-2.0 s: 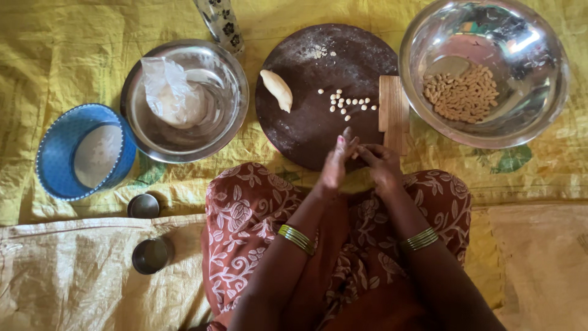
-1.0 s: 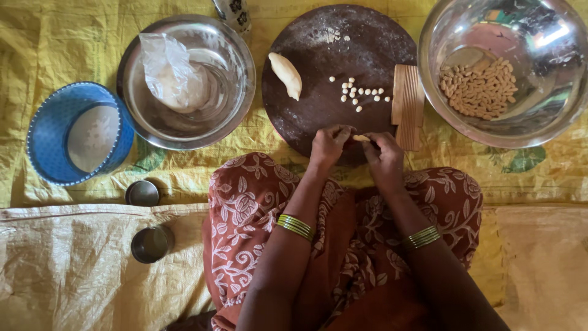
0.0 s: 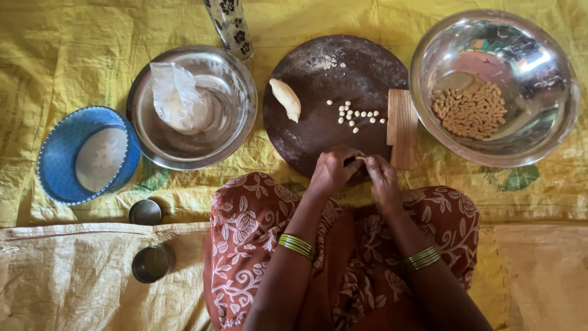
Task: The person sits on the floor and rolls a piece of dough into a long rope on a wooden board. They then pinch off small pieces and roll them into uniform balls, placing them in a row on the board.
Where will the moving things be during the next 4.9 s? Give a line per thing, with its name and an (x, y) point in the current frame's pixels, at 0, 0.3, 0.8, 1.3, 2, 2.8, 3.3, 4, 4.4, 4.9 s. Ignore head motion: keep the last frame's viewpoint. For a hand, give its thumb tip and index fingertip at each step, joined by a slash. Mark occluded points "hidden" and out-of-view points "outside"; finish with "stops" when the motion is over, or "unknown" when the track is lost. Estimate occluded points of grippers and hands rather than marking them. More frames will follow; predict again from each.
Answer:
small piece of dough: (359, 158) (361, 161) (358, 160) (375, 163) (356, 165) (368, 161) (369, 161) (368, 159) (369, 163) (364, 162)
left hand: (360, 162)/(358, 152) (362, 165)/(362, 154) (356, 163)/(355, 155) (342, 147)/(346, 142) (327, 137)/(346, 143) (353, 151)/(358, 150) (363, 161)/(363, 150) (365, 162)/(363, 151) (366, 167)/(371, 153) (364, 166)/(361, 160)
right hand: (370, 160)/(363, 165) (368, 161)/(361, 165) (363, 163)/(358, 165) (375, 161)/(368, 157) (358, 169)/(358, 160) (370, 166)/(371, 160) (376, 162)/(370, 161) (378, 163)/(370, 161) (377, 165)/(371, 165) (373, 167)/(367, 168)

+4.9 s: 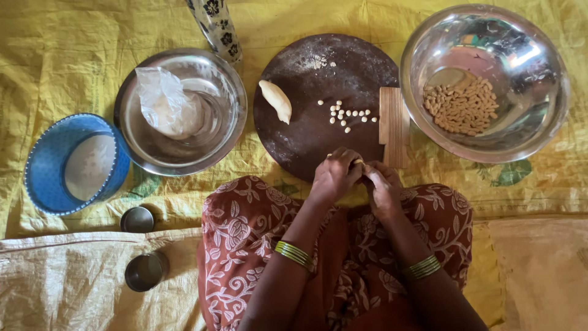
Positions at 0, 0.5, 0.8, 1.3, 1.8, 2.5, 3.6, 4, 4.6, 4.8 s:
small piece of dough: (359, 162) (362, 167) (362, 167) hidden hidden hidden (322, 182) hidden hidden hidden
left hand: (359, 167)/(356, 160) (342, 152)/(349, 146) (338, 153)/(347, 151) (333, 145)/(344, 143) (314, 181)/(310, 156) (296, 159)/(330, 146) (285, 155)/(313, 144) (335, 152)/(339, 146) stops
right hand: (369, 167)/(362, 168) (366, 168)/(363, 160) (367, 167)/(364, 163) (366, 164)/(365, 165) (315, 188)/(312, 158) (320, 184)/(319, 149) (324, 186)/(318, 172) (375, 153)/(372, 146) (358, 168)/(356, 161) (361, 166)/(360, 164)

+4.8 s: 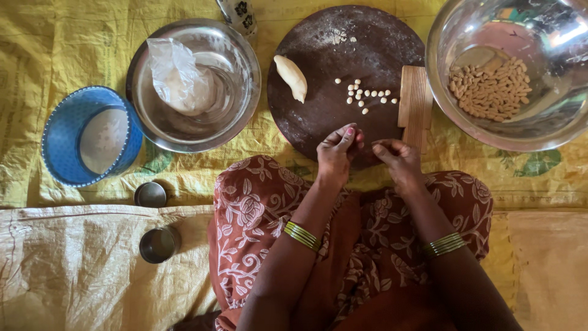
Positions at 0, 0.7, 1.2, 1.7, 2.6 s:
left hand: (350, 130)/(354, 128) (350, 132)/(355, 132) (371, 159)/(400, 153) (378, 153)/(411, 159) (347, 146)/(353, 140)
right hand: (376, 147)/(375, 146) (371, 153)/(375, 153) (402, 154)/(412, 120) (375, 152)/(375, 122) (383, 120)/(386, 107)

